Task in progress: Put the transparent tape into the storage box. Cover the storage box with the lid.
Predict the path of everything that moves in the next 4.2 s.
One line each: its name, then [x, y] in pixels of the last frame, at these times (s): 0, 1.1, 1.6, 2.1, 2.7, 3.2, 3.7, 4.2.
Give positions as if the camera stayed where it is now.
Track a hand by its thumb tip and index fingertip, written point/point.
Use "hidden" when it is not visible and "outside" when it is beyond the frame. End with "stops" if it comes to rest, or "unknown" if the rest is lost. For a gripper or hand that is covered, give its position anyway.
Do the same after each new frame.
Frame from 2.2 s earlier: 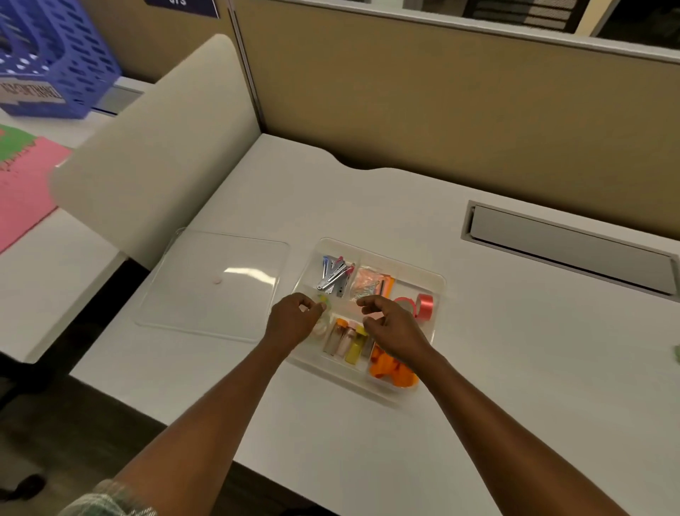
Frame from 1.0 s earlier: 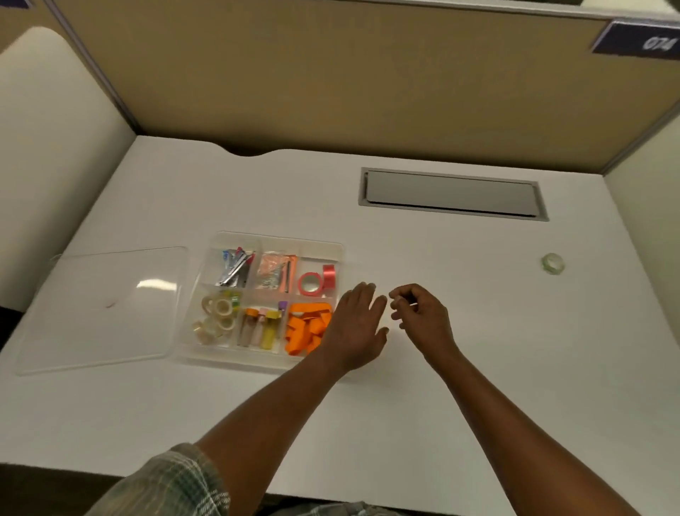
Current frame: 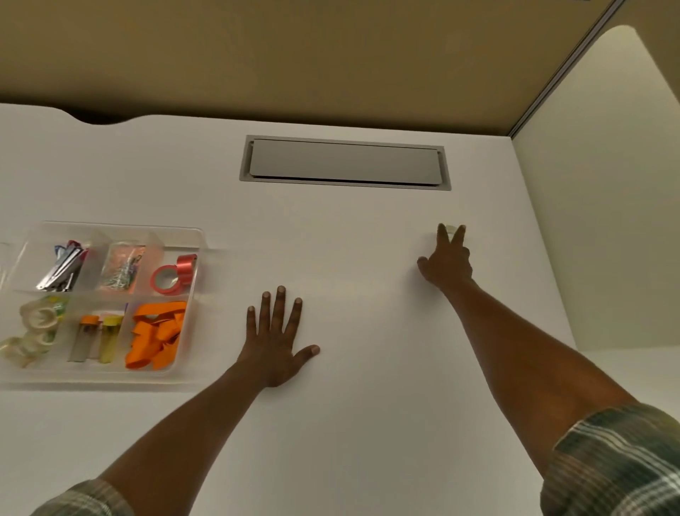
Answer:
transparent tape roll: [450, 231] [291, 281] [24, 322] hidden hidden hidden hidden hidden
clear compartment storage box: [101, 303] [101, 303] [101, 303] [101, 303] [118, 303] [133, 306] [213, 304] [221, 306]
left hand: [315, 343]/[293, 297] [252, 384]/[254, 338] unknown
right hand: [425, 263]/[441, 232] [267, 294]/[281, 270] [5, 345]/[8, 315] [101, 277]/[122, 250] [172, 288]/[197, 280] [202, 295]/[215, 284] [291, 298]/[301, 288] [238, 297]/[270, 263]

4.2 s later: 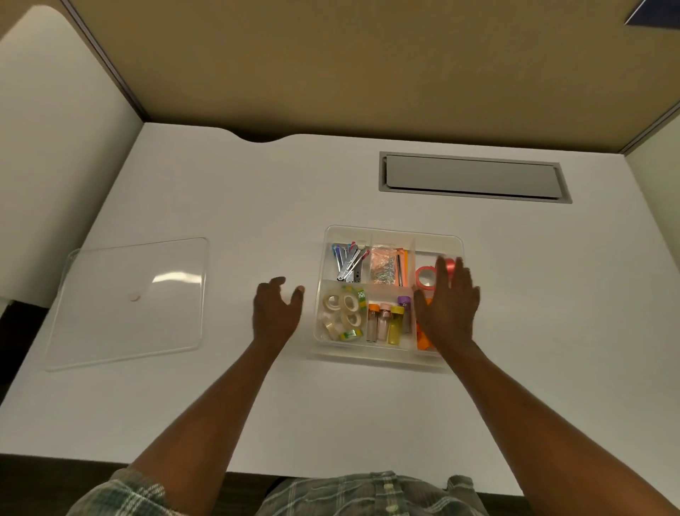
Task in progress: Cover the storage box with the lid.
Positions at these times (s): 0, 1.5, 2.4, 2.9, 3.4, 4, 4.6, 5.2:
clear plastic lid: [133, 300] [295, 124] [397, 273] [391, 283] stops
left hand: [301, 290]/[284, 282] [277, 194]/[271, 194] [323, 282]/[316, 272] [325, 308]/[312, 290] [310, 323]/[315, 319] [356, 276]/[329, 245] [373, 264]/[364, 227] [373, 298]/[353, 259]
right hand: [418, 288]/[443, 262] [344, 266]/[360, 242] [470, 290]/[471, 287] [461, 297]/[464, 292] [466, 351]/[461, 331] [437, 284]/[465, 258] [411, 258]/[427, 229] [419, 295]/[446, 262]

